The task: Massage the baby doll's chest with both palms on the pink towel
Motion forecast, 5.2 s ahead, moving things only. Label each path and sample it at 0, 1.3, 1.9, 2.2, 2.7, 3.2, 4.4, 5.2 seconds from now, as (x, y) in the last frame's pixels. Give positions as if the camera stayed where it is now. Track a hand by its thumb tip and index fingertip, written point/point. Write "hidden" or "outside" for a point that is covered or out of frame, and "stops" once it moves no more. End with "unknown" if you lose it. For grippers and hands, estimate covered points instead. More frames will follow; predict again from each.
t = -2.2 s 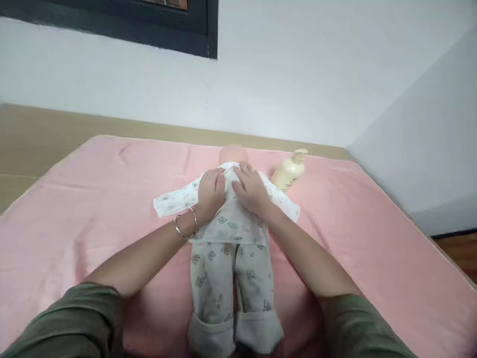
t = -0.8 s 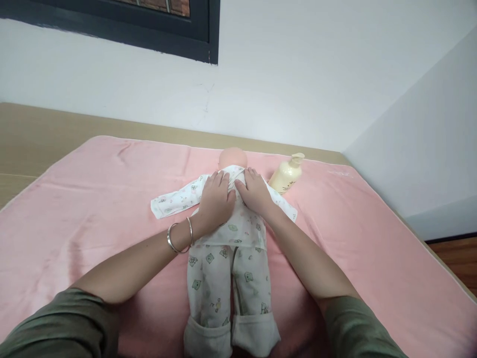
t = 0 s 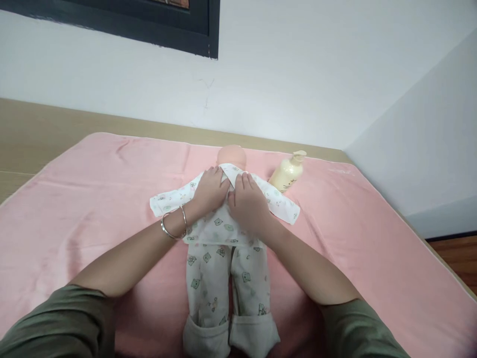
left hand: (226, 179)/(227, 182) (226, 178)/(226, 173) (227, 182)/(226, 178) (229, 181)/(225, 174) (227, 182)/(223, 180) (227, 182)/(222, 171) (232, 189)/(230, 176) (227, 180)/(225, 172)
right hand: (232, 190)/(237, 174) (237, 177)/(239, 173) (236, 183)/(238, 180) (241, 180)/(237, 184) (237, 187)/(237, 192) (242, 176)/(241, 179) (238, 177)/(242, 172) (234, 182)/(239, 170)

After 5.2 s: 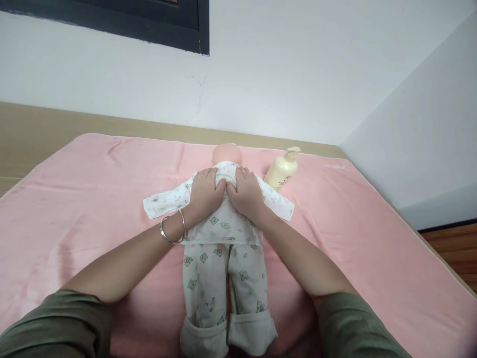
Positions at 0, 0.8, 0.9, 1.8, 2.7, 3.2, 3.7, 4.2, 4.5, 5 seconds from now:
left hand: (221, 178)/(220, 170) (221, 179)/(218, 176) (221, 179)/(218, 175) (227, 191)/(226, 182) (220, 176)/(222, 177) (222, 182)/(222, 174) (219, 179)/(219, 169) (217, 180)/(218, 169) (216, 180)/(218, 170) (218, 181)/(222, 173)
right hand: (229, 181)/(234, 168) (229, 180)/(233, 174) (228, 180)/(233, 175) (231, 180)/(237, 169) (228, 187)/(230, 173) (231, 184)/(231, 175) (233, 177)/(233, 170) (231, 180)/(228, 163) (228, 183)/(221, 174) (227, 185)/(221, 173)

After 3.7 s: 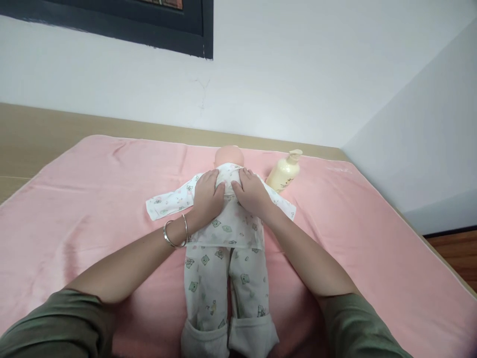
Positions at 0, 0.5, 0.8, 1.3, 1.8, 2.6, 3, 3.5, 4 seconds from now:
left hand: (221, 181)/(221, 171) (219, 182)/(220, 171) (219, 182)/(221, 171) (220, 182)/(224, 175) (221, 183)/(222, 172) (216, 163)/(225, 161) (261, 140)/(272, 149) (277, 134)/(286, 145) (250, 142)/(267, 144)
right hand: (235, 179)/(235, 171) (233, 182)/(230, 165) (230, 185)/(224, 175) (230, 187)/(223, 174) (233, 252)/(224, 240) (254, 243)/(247, 230) (304, 161)/(297, 150) (297, 162)/(287, 162) (292, 160)/(286, 159)

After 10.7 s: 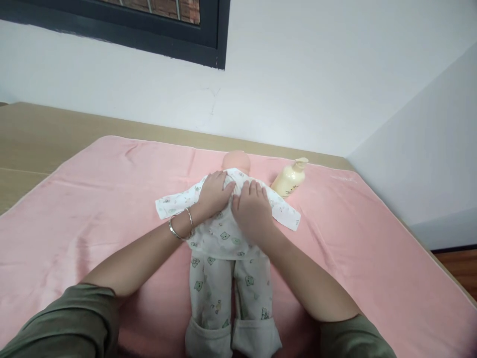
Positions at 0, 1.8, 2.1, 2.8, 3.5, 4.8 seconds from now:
left hand: (232, 181)/(230, 178) (229, 187)/(232, 192) (234, 191)/(236, 190) (230, 184)/(231, 182) (231, 187)/(233, 183) (233, 191)/(234, 191)
right hand: (237, 193)/(245, 180) (236, 194)/(240, 179) (241, 182)/(243, 178) (239, 184)/(240, 179) stops

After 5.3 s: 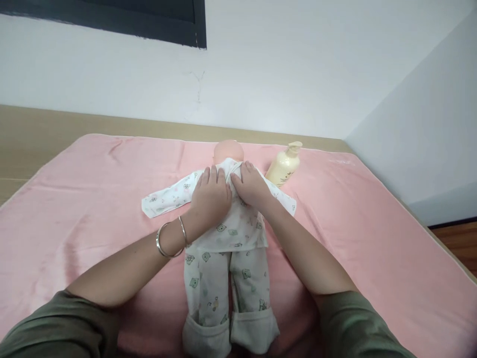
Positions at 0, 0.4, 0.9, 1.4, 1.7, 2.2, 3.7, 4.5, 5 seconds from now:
left hand: (227, 186)/(229, 182) (216, 173)/(219, 177) (218, 174)/(220, 175) (216, 174)/(219, 180) (226, 189)/(226, 180) (223, 185)/(223, 186) (222, 174)/(221, 165) (223, 177)/(225, 176) (219, 175)/(221, 172)
right hand: (233, 172)/(240, 163) (228, 185)/(234, 168) (230, 177)/(237, 162) (224, 189)/(228, 171) (235, 170)/(239, 164) (236, 170)/(241, 167) (230, 174)/(236, 162) (233, 176)/(233, 167) (229, 182)/(230, 167)

